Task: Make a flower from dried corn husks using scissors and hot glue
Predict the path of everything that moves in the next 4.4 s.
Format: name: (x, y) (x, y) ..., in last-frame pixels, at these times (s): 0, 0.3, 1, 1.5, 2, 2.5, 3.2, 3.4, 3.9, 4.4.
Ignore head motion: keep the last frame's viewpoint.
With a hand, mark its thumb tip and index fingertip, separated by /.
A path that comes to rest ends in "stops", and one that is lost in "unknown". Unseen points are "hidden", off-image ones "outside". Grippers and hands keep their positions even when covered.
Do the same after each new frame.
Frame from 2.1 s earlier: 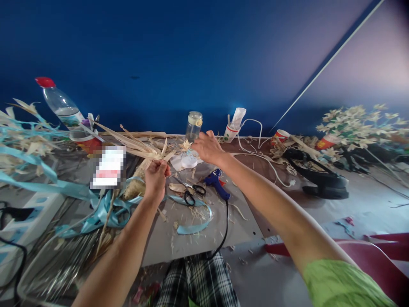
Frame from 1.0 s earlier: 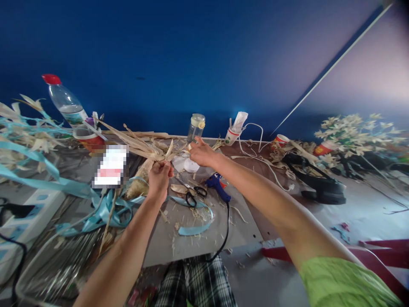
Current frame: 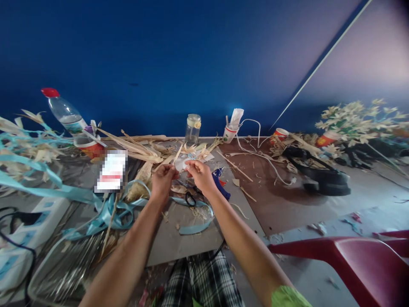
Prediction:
narrow pointed corn husk petal: (178, 154) (185, 160) (191, 162) (171, 151) (164, 150) (164, 151) (175, 155) (178, 155) (183, 159) (186, 161)
wide corn husk piece: (178, 190) (178, 190) (178, 190) (178, 190) (175, 189) (190, 166) (184, 168) (185, 167) (185, 163) (192, 160)
left hand: (177, 167)/(174, 169) (185, 171)/(181, 172) (190, 173)/(187, 173) (176, 165)/(173, 166) (170, 163)/(168, 165) (173, 163)/(170, 167) (183, 167)/(179, 173) (184, 168)/(180, 173) (184, 170)/(180, 176) (187, 171)/(183, 175)
right hand: (186, 167)/(185, 165) (185, 168)/(184, 166) (189, 166)/(189, 169) (194, 167)/(191, 168) (175, 194)/(176, 190) (194, 165)/(192, 165) (191, 172)/(183, 172) (191, 173)/(182, 173) (193, 166)/(193, 161) (190, 167)/(193, 173)

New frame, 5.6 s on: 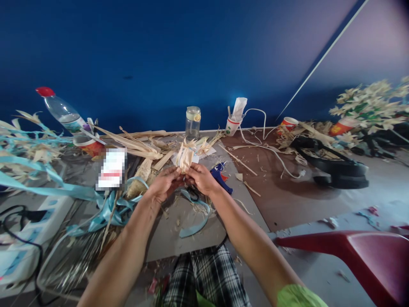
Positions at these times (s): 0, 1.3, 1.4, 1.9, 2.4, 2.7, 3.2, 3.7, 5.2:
narrow pointed corn husk petal: (180, 157) (167, 148) (163, 149) (179, 162) (171, 159) (167, 158) (169, 156) hidden hidden
wide corn husk piece: (186, 159) (188, 155) (189, 155) (192, 153) (194, 152) (195, 152) (196, 151) (203, 149) (189, 149)
left hand: (185, 170)/(184, 172) (177, 161)/(174, 166) (177, 161)/(174, 165) (181, 167)/(180, 162) (178, 167)/(174, 163) (175, 167)/(172, 167) (167, 169)/(169, 171) (180, 168)/(179, 169) (181, 172)/(184, 176)
right hand: (183, 169)/(186, 173) (186, 164)/(191, 170) (187, 164)/(192, 169) (190, 163)/(194, 168) (191, 162)/(196, 168) (191, 161)/(197, 168) (192, 161)/(197, 168) (198, 156)/(202, 162) (193, 153)/(194, 159)

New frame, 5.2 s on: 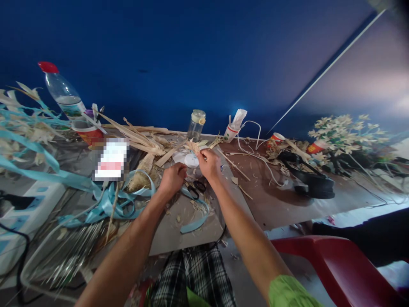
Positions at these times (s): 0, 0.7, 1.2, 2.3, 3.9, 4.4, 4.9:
black-handled scissors: (194, 185) (194, 185) (194, 185) (190, 186) (183, 174) stops
wide corn husk piece: (195, 148) (200, 149) (204, 150) (176, 153) stops
left hand: (185, 170)/(187, 174) (184, 167)/(184, 175) (183, 161)/(185, 161) (181, 162)/(176, 165) (179, 159)/(175, 163) stops

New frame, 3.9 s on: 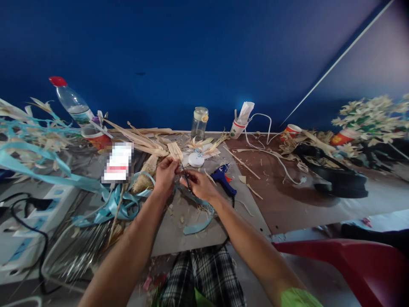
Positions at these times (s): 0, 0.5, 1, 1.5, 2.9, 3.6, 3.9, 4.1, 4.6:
black-handled scissors: (185, 175) (184, 175) (185, 175) hidden (190, 174) (192, 174) (197, 167) (207, 160) (209, 162)
wide corn husk piece: (175, 152) (176, 152) (175, 152) (175, 152) (184, 157) (185, 157) (184, 156) (190, 157) (193, 167)
left hand: (180, 159)/(177, 164) (181, 159)/(178, 164) (181, 159)/(177, 164) (181, 159)/(176, 163) (187, 165)/(182, 168) (188, 166)/(183, 168) (188, 166)/(183, 168) (192, 169)/(187, 171) (189, 163)/(185, 167)

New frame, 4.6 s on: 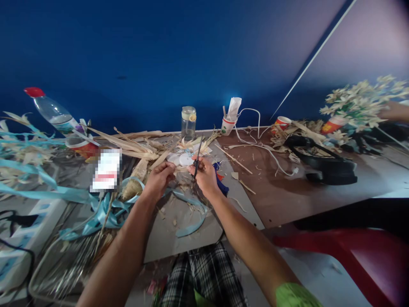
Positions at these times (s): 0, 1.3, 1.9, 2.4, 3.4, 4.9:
black-handled scissors: (197, 162) (185, 172) (179, 175) (179, 176) (178, 180) (180, 185)
wide corn husk piece: (181, 169) (166, 161) (163, 161) (162, 160) (158, 159) (155, 158)
left hand: (177, 166)/(174, 170) (166, 159)/(162, 163) (164, 158)/(161, 161) (166, 159)/(162, 163) (163, 160)/(162, 162) (160, 160)/(155, 165)
right hand: (188, 167)/(193, 159) (177, 179)/(178, 174) (173, 184)/(174, 180) (172, 185)/(174, 182) (172, 187)/(174, 187) (173, 187)/(177, 192)

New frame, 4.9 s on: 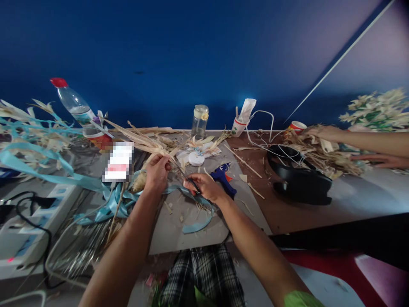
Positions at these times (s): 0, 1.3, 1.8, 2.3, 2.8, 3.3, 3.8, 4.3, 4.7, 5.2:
black-handled scissors: (188, 182) (189, 186) (187, 175) (181, 184) (179, 188) (183, 188) stops
wide corn husk piece: (166, 153) (165, 155) (169, 151) (170, 152) (171, 153) (186, 157) (232, 147) (236, 145) (243, 145) (212, 155)
left hand: (171, 155)/(166, 160) (168, 158)/(162, 160) (169, 155)/(162, 156) (170, 156)/(165, 155) (171, 156)/(167, 155) (185, 160)/(181, 160) (190, 164)/(187, 163) (196, 163)/(201, 160) (199, 161)/(201, 161) (202, 164)/(198, 167)
right hand: (183, 183)/(186, 188) (183, 192)/(184, 190) (189, 186)/(190, 180) (185, 192)/(187, 185) (183, 192)/(185, 185) (185, 161)/(185, 162) (228, 145)/(227, 154) (233, 144)/(228, 150) (244, 142)/(239, 151) (213, 153)/(212, 163)

